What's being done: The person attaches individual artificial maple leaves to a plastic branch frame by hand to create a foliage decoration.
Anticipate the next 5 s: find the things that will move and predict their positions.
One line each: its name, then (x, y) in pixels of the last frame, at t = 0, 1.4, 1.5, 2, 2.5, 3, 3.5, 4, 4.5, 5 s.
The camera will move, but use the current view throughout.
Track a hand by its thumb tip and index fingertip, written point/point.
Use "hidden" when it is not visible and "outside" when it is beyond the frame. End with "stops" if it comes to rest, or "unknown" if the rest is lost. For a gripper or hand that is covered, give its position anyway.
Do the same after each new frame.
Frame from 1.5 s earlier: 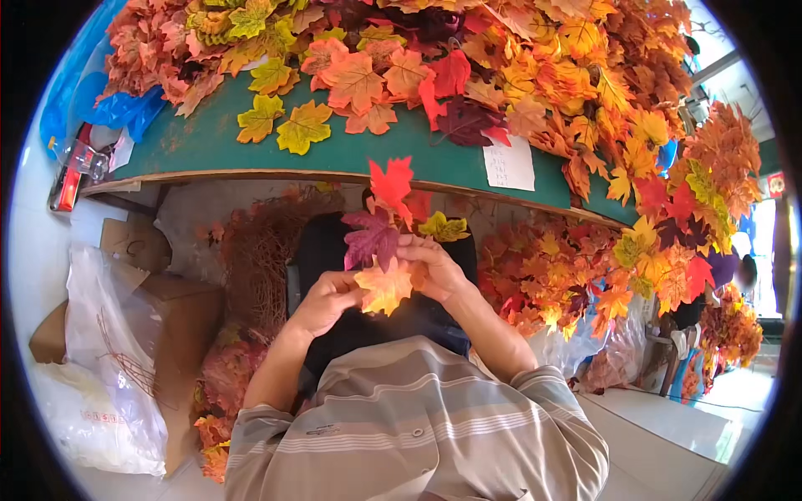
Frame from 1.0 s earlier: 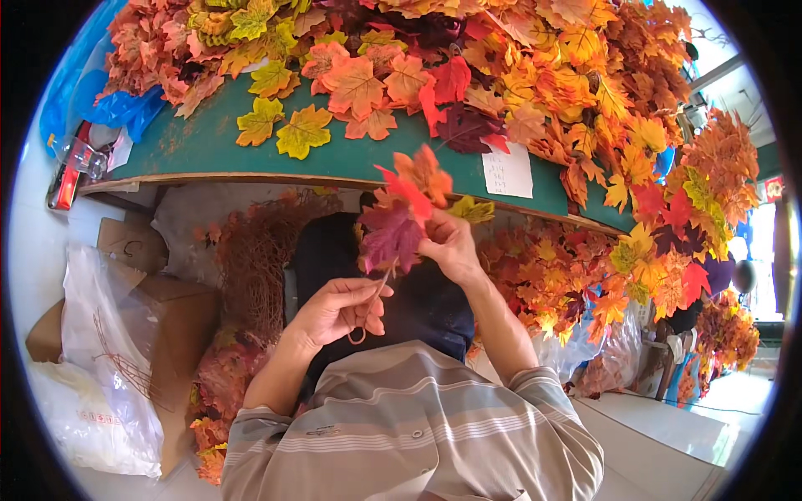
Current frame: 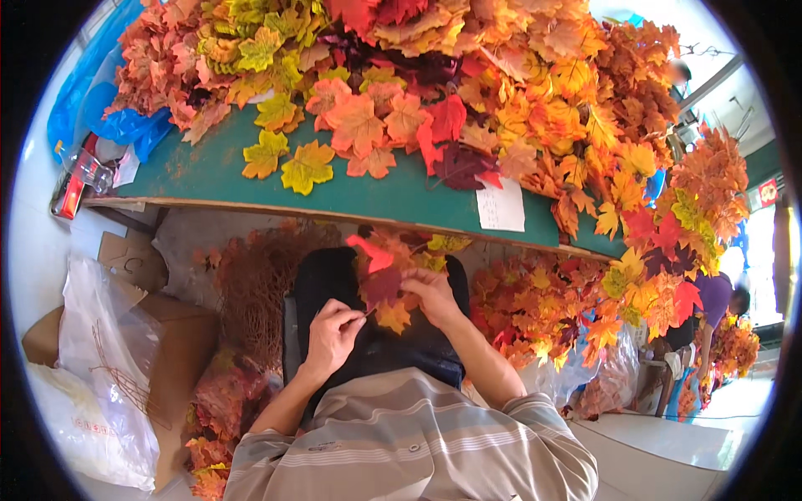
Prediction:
plastic branch with maple leaves: (388, 276) (326, 247) (328, 245) (335, 246) (348, 250) (383, 265) (389, 272) (384, 265) (383, 264) (390, 270)
peach maple leaf sprig: hidden (365, 85) (368, 75) (411, 63) (412, 328) (390, 345) (386, 367) (392, 355) stops
left hand: (361, 315)/(360, 312) (312, 280)/(320, 279) (313, 281)/(321, 279) (314, 287)/(323, 286) (333, 298)/(341, 296) (376, 315)/(379, 310) (381, 319)/(384, 316) (376, 319)/(381, 312) (379, 322)/(384, 313) (375, 325)/(378, 317)
right hand: (402, 281)/(400, 275) (399, 93)/(398, 87) (397, 83)/(397, 78) (439, 85)/(442, 77) (424, 330)/(427, 325) (392, 328)/(390, 317) (401, 346)/(396, 339) (387, 333)/(388, 327) stops

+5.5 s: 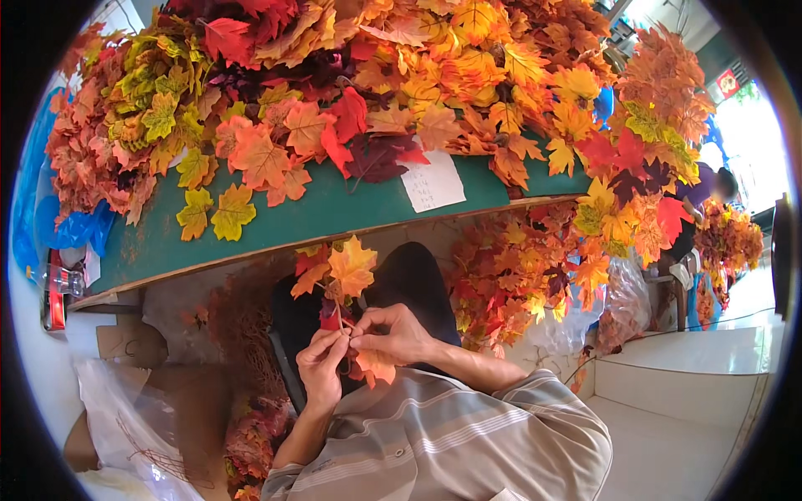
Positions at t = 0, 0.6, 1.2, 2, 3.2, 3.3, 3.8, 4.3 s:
peach maple leaf sprig: (371, 364) (373, 341) (341, 334) (342, 334) (334, 316) (347, 303) (337, 280) (349, 280)
yellow maple leaf sprig: hidden hidden hidden hidden (416, 325) (369, 369) (368, 360) (356, 367)
left hand: (343, 339)/(346, 328) (353, 342)/(352, 331) (330, 332)/(336, 324) (328, 327)/(330, 331) (319, 311)/(324, 307) (330, 317)/(334, 312) (318, 328)/(325, 326) (327, 331)/(334, 327)
right hand: (354, 339)/(355, 337) (355, 310)/(355, 311) (416, 189)/(418, 178) (498, 52)/(501, 51) (429, 277)/(424, 266) (372, 354)/(368, 342) (353, 336)/(348, 332) (355, 337)/(349, 333)

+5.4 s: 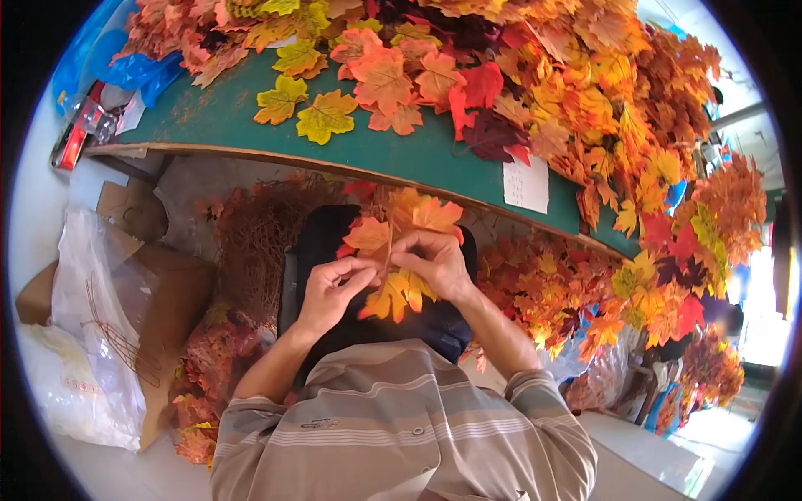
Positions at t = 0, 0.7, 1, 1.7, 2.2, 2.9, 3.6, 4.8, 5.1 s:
plastic branch with maple leaves: (393, 235) (394, 236) (410, 259) (401, 255) (394, 252) stops
peach maple leaf sprig: (401, 225) (380, 237) (401, 258) (405, 258) (384, 270) stops
yellow maple leaf sprig: (399, 292) (367, 295) (393, 295) (381, 299) (367, 298) stops
left hand: (370, 272)/(378, 261) (355, 262)/(366, 259) (357, 268)/(366, 267) (365, 271)/(369, 267) (347, 266)/(348, 262) (349, 270)/(351, 265) stops
right hand: (395, 258)/(393, 255) (454, 324)/(464, 324) (584, 356)/(594, 352) (542, 249)/(556, 226) (603, 183)/(607, 180) (589, 176)/(587, 178) (600, 190)/(600, 178) (615, 172)/(616, 168) (595, 178)/(597, 176)

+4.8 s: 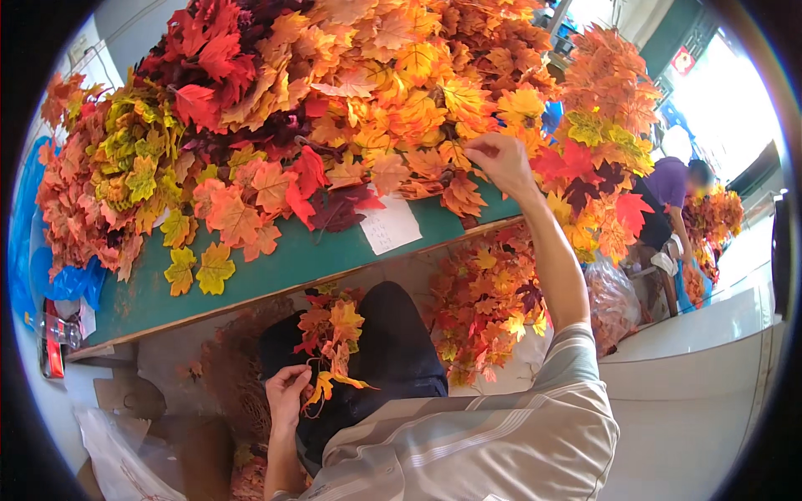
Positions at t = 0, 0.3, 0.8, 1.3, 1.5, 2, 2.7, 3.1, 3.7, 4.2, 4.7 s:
yellow maple leaf sprig: (333, 382) (335, 381) (337, 383) (337, 381) (339, 381) (339, 384) (332, 393) (328, 399) hidden hidden hidden
orange maple leaf sprig: (446, 179) (446, 179) (449, 181) (453, 167) (462, 163) (463, 136) (321, 415) (345, 351) (346, 397) stops
left hand: (307, 371)/(307, 366) (307, 371)/(308, 366) (308, 372)/(309, 368) (310, 371)/(311, 367) (310, 371)/(312, 367) (312, 373)/(313, 370) (311, 359)/(316, 355) (307, 360)/(313, 358) (319, 372)/(320, 366) stops
right hand: (468, 151)/(469, 146) (457, 169)/(460, 165) (461, 166)/(461, 165) (465, 144)/(463, 144) (471, 141)/(470, 145) (483, 123)/(478, 125) (319, 394)/(312, 392) (331, 373)/(330, 369) (341, 381)/(339, 376) stops

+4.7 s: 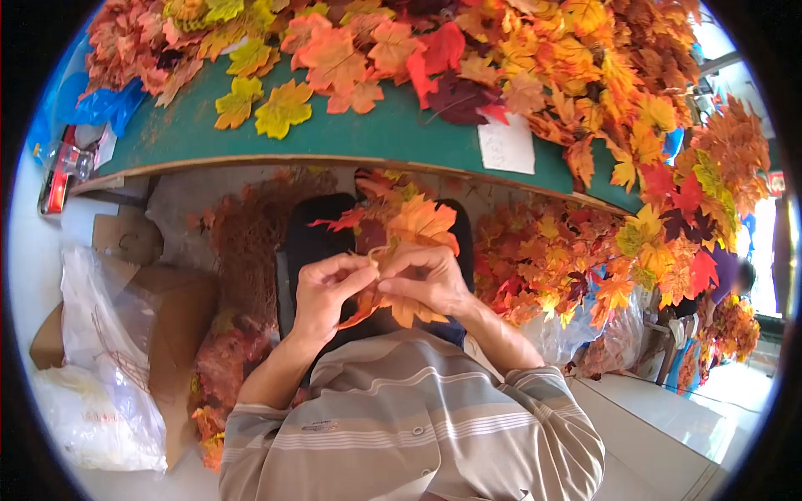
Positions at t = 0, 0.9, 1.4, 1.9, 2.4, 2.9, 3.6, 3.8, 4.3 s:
plastic branch with maple leaves: (395, 228) (391, 224) (392, 228) (373, 227) (368, 224) (353, 203) (360, 211) (359, 210) (367, 208)
yellow maple leaf sprig: hidden hidden (367, 224) (339, 212) (330, 206) (322, 166) (345, 183) (347, 181) (365, 176)
orange maple leaf sprig: (391, 307) (401, 286) (408, 255) (386, 233) (380, 227) (360, 208) (362, 207) (361, 205) (375, 204)
red and purple maple leaf sprig: (445, 94) (445, 94) (445, 94) (445, 94) (453, 137) (399, 298) (391, 302) stops
left hand: (368, 271)/(370, 264) (368, 261)/(378, 253) (354, 276)/(371, 280) (344, 267)/(355, 268) (337, 262)/(349, 259) (358, 240)/(364, 238) (364, 257)/(364, 253) (364, 255)/(364, 251) (368, 260)/(365, 259)
right hand: (384, 287)/(387, 282) (393, 256)/(393, 253) (399, 224)/(403, 221) (441, 149)/(438, 139) (455, 123)/(463, 120) (387, 268)/(389, 264) (382, 274)/(381, 268) stops

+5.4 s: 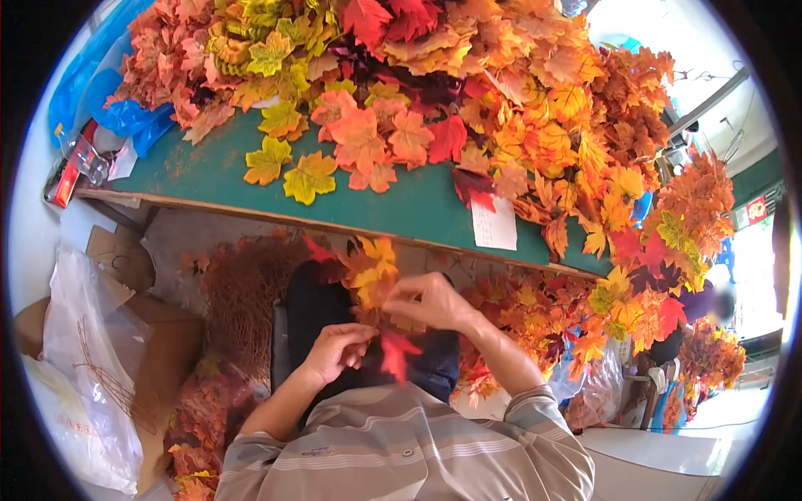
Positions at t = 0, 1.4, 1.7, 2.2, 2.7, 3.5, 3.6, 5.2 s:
plastic branch with maple leaves: (372, 286) (366, 257) (364, 277) (369, 278) (366, 284) (364, 284) (366, 283) (369, 294)
yellow maple leaf sprig: (373, 263) hidden (361, 271) (345, 273) (337, 276) (336, 276) (338, 275) hidden
red and purple maple leaf sprig: (397, 344) (397, 355) (392, 332) (384, 283) (383, 292) (380, 295) (382, 296) (361, 279)
peach maple leaf sprig: hidden (311, 318) (397, 345) (394, 351) (386, 356) (387, 353) (388, 353) (355, 323)
left hand: (364, 332)/(372, 336) (369, 314)/(370, 304) (364, 315)/(368, 317) (363, 315)/(367, 311) (370, 322)/(368, 317) (370, 322)/(367, 317) (370, 322)/(367, 318) (343, 314)/(351, 307)
right hand: (393, 297)/(395, 293) (340, 328)/(344, 319) (381, 328)/(385, 323) (387, 329)/(384, 326) (380, 335)/(379, 328) (379, 334)/(378, 327) (379, 334)/(379, 326) (502, 168)/(503, 164)

